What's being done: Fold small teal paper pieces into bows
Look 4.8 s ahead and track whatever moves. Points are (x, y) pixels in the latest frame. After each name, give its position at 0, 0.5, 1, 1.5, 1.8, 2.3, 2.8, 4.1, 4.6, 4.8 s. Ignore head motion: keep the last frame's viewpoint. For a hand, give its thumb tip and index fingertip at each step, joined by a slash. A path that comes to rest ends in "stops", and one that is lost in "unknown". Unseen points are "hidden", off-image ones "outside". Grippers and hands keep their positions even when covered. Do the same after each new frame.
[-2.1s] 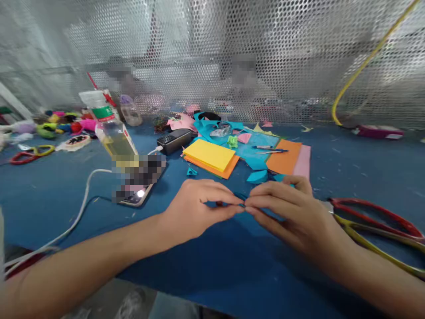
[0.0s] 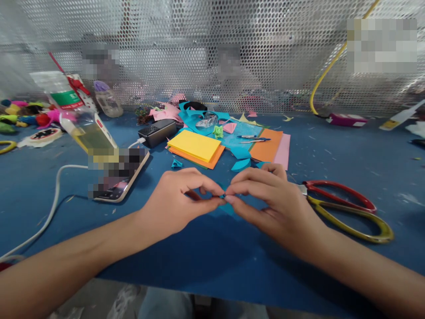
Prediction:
small teal paper piece: (225, 203) (224, 198) (225, 199) (222, 214) (216, 224) (217, 219) stops
left hand: (221, 201)/(223, 196) (220, 200)/(221, 196) (231, 211)/(223, 193) (222, 202)/(223, 201) (220, 214)/(217, 209) (217, 221)/(215, 214) (215, 221)/(214, 216) (217, 206)/(214, 208) (210, 207)/(210, 204) (213, 209)/(215, 210)
right hand: (228, 195)/(228, 200) (233, 199)/(229, 201) (234, 191)/(231, 198) (231, 188)/(230, 187) (224, 206)/(218, 201) (226, 209)/(216, 209) (227, 210)/(218, 211) (220, 205)/(220, 207) (223, 206)/(220, 204) (223, 205)/(217, 207)

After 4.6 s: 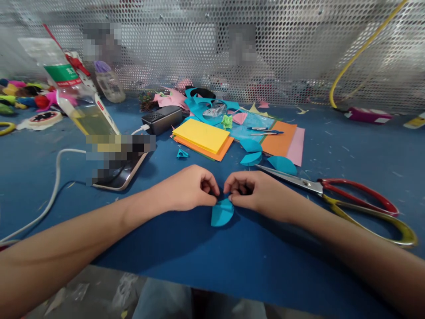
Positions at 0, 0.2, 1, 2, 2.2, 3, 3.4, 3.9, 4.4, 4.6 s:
small teal paper piece: (222, 213) (222, 214) (224, 216) (224, 216) (224, 216) (225, 214) (225, 214) (227, 207) (236, 185) (238, 186)
left hand: (218, 201)/(217, 197) (221, 203)/(222, 203) (228, 211)/(220, 215) (217, 204)/(218, 210) (215, 205)/(217, 214) (216, 208)/(215, 216) (216, 207)/(215, 214) (223, 198)/(220, 204) (224, 188)/(228, 195) (225, 187)/(228, 194)
right hand: (231, 199)/(227, 197) (231, 199)/(224, 201) (230, 202)/(226, 205) (232, 204)/(227, 206) (235, 203)/(227, 209) (242, 205)/(234, 208) (239, 204)/(232, 204) (238, 192)/(235, 194) (236, 190)/(229, 186) (236, 191)/(231, 187)

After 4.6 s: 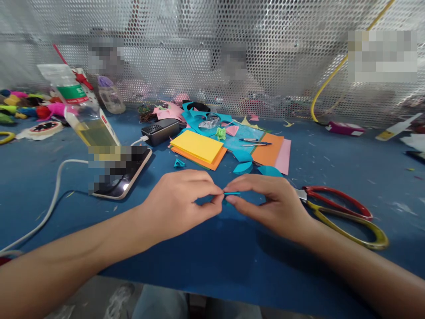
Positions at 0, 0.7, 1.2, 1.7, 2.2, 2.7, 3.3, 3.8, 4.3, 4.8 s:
small teal paper piece: (230, 194) (226, 200) (230, 200) (227, 195) (229, 204) (233, 196) (232, 200) (231, 204) (231, 198) (232, 200)
left hand: (218, 195)/(221, 201) (221, 202)/(220, 212) (217, 198)/(217, 206) (217, 197)/(215, 203) (219, 203)/(217, 211) (228, 199)/(232, 186) (227, 197)/(230, 194) (229, 195)/(232, 200) (227, 195)/(235, 191) (229, 200)/(234, 197)
right hand: (228, 198)/(224, 195) (231, 208)/(227, 207) (229, 208)/(224, 197) (232, 201)/(226, 195) (236, 205)/(228, 205) (234, 194)/(236, 196) (234, 198)/(235, 204) (234, 200)/(236, 206) (237, 199)/(240, 205) (236, 198)/(237, 202)

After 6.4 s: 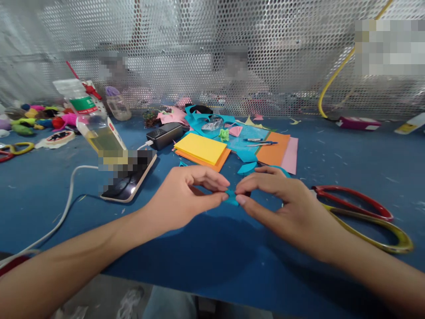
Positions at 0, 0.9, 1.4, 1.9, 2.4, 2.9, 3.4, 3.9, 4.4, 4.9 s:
small teal paper piece: (232, 197) (229, 193) (228, 197) (232, 188) (229, 194) (229, 193) (227, 196) (230, 196) (231, 189) (232, 189)
left hand: (228, 196)/(227, 188) (167, 170)/(141, 173) (151, 167)/(126, 155) (232, 191)/(231, 190) (223, 194)/(229, 194) (226, 192)/(232, 189) (230, 200)/(228, 195) (223, 198)/(231, 197) (228, 190)/(231, 181) (234, 202)/(227, 193)
right hand: (239, 196)/(240, 201) (239, 188)/(241, 195) (238, 192)/(240, 198) (239, 187)/(239, 192) (235, 194)/(237, 197) (235, 191)/(237, 196) (233, 198)/(233, 204) (236, 194)/(237, 198) (238, 198)/(232, 189) (241, 191)/(237, 195)

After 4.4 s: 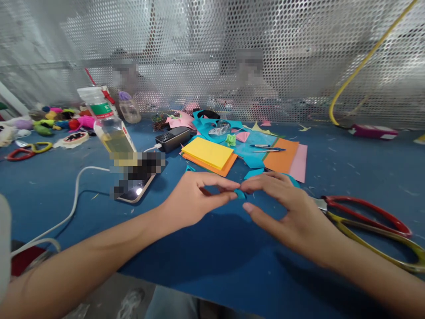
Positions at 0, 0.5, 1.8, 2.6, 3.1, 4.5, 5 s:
small teal paper piece: (240, 194) (241, 194) (245, 186) (246, 189) (243, 191) (242, 201) (238, 216)
left hand: (236, 195)/(240, 187) (243, 207)/(236, 198) (240, 195)/(238, 181) (237, 200)/(241, 196) (239, 199)/(240, 197) (241, 201)/(236, 189) (239, 218)/(237, 209)
right hand: (247, 203)/(241, 194) (249, 197)/(246, 200) (242, 199)/(241, 187) (252, 195)/(251, 198) (252, 200)/(248, 200) (250, 201)/(243, 206) (243, 216)/(241, 225)

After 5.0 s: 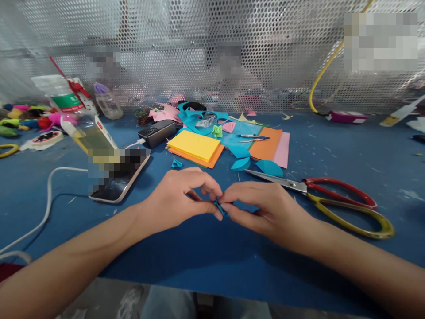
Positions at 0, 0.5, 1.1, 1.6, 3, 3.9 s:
small teal paper piece: (220, 207) (214, 161) (212, 161) (209, 165) (215, 200) (217, 200)
left hand: (221, 209)/(220, 200) (212, 163)/(212, 148) (209, 166)/(210, 159) (214, 177)/(214, 169) (209, 201)/(200, 207) (210, 201)/(203, 206)
right hand: (225, 207)/(223, 216) (213, 170)/(213, 159) (215, 165)/(213, 157) (220, 179)/(211, 177) (216, 189)/(211, 194) (223, 189)/(213, 193)

